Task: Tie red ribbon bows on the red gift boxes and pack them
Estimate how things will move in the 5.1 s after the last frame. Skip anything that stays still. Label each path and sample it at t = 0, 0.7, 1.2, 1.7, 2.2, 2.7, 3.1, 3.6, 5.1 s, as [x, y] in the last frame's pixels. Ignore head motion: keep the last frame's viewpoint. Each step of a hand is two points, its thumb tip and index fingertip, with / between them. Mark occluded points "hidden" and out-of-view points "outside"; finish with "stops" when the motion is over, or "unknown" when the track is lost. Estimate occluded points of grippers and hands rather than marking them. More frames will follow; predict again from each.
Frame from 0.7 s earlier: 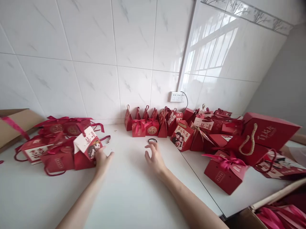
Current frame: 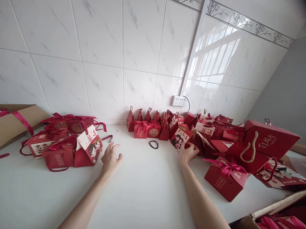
red gift box with cartoon couple and gold loop handle: [181, 138] [141, 153] [133, 160] [131, 164] [131, 165] [137, 173] [137, 174] [137, 173] [139, 175]
left hand: [118, 153]/[120, 146] [127, 152]/[125, 144] [123, 149]/[122, 145] [121, 146]/[117, 144] [128, 152]/[128, 151] [137, 158]/[143, 155] [138, 159]/[144, 154] [137, 158]/[144, 154] [136, 156]/[143, 154]
right hand: [184, 142]/[188, 142] [154, 147]/[153, 148] [144, 155]/[140, 155] [143, 159]/[139, 160] [141, 162]/[137, 161] [147, 158]/[149, 153] [145, 158]/[143, 157] [145, 158]/[143, 159] [145, 157]/[144, 156]

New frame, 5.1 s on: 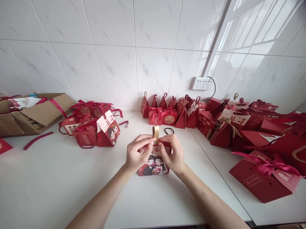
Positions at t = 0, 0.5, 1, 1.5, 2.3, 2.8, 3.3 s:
red gift box with cartoon couple and gold loop handle: [154, 159] [154, 158] [154, 158] [154, 158] [154, 158] [157, 150] [165, 142]
left hand: [151, 141]/[158, 139] [151, 141]/[158, 139] [151, 140]/[157, 139] [151, 140]/[157, 139] [152, 140]/[157, 139] [149, 138]/[142, 123] [159, 149]/[157, 140]
right hand: [160, 142]/[159, 141] [161, 141]/[159, 141] [161, 140]/[160, 141] [161, 141]/[160, 142] [162, 142]/[160, 142] [167, 135]/[165, 136] [177, 129]/[174, 129]

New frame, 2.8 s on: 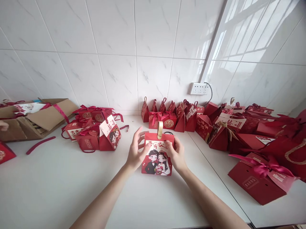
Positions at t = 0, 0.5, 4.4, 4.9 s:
red gift box with cartoon couple and gold loop handle: [158, 155] [167, 147] hidden hidden
left hand: [149, 143]/[143, 127] [160, 153]/[158, 144] unknown
right hand: [167, 139]/[165, 141] [177, 133]/[174, 134] unknown

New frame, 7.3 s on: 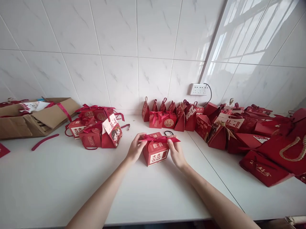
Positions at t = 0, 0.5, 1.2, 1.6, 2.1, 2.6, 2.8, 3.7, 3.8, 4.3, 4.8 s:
red gift box with red satin ribbon bow: [156, 149] [158, 152] [155, 149] [153, 148] [162, 160] [160, 166] [162, 166] [159, 196] [160, 199] [163, 215] [162, 212]
left hand: [147, 139]/[147, 135] [150, 143]/[150, 136] [115, 129]/[115, 133] [129, 112]/[130, 118] [167, 96]/[165, 100] [140, 136]/[137, 140] [155, 156]/[147, 161] [140, 167]/[131, 180] [139, 170]/[132, 182] [141, 183]/[135, 197] [139, 193]/[128, 209]
right hand: [168, 139]/[165, 139] [169, 138]/[165, 139] [192, 127]/[191, 134] [187, 113]/[187, 121] [167, 93]/[164, 101] [192, 132]/[191, 144] [165, 158]/[177, 164] [178, 194]/[186, 216] [181, 196]/[186, 216] [190, 191]/[197, 211] [187, 195]/[193, 211]

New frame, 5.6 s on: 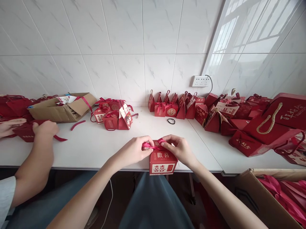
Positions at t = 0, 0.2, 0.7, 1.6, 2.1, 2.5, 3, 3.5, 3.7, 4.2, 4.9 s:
left hand: [153, 149]/[152, 150] [153, 145]/[153, 148] [150, 147]/[140, 156] [162, 136]/[160, 136] [159, 149]/[162, 150] [163, 142]/[165, 150] [161, 142]/[162, 151] [160, 141]/[164, 150] [161, 142]/[163, 153] [156, 143]/[155, 148] [154, 148]/[153, 152]
right hand: [161, 142]/[160, 144] [159, 143]/[160, 142] [160, 143]/[158, 144] [160, 147]/[160, 133] [161, 143]/[163, 134] [164, 145]/[164, 138] [165, 148]/[167, 151] [166, 148]/[167, 152] [166, 148]/[166, 152] [170, 149]/[169, 153] [168, 152]/[168, 153]

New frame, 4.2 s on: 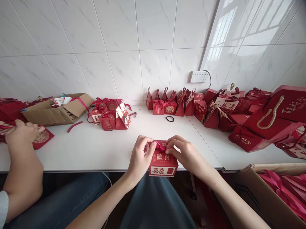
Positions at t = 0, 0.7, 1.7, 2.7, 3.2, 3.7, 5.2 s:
red gift box with red satin ribbon bow: [163, 159] [163, 158] [163, 156] [161, 152] [161, 150] [162, 150] [162, 153]
left hand: [154, 142]/[153, 148] [152, 148]/[152, 152] [151, 150]/[152, 155] [151, 150]/[151, 158] [150, 147]/[149, 157] [148, 147]/[146, 157] [158, 157]/[146, 138]
right hand: [169, 148]/[168, 153] [167, 151]/[167, 153] [169, 149]/[171, 157] [168, 149]/[176, 163] [168, 148]/[173, 158] [170, 143]/[178, 152] [178, 140]/[170, 143]

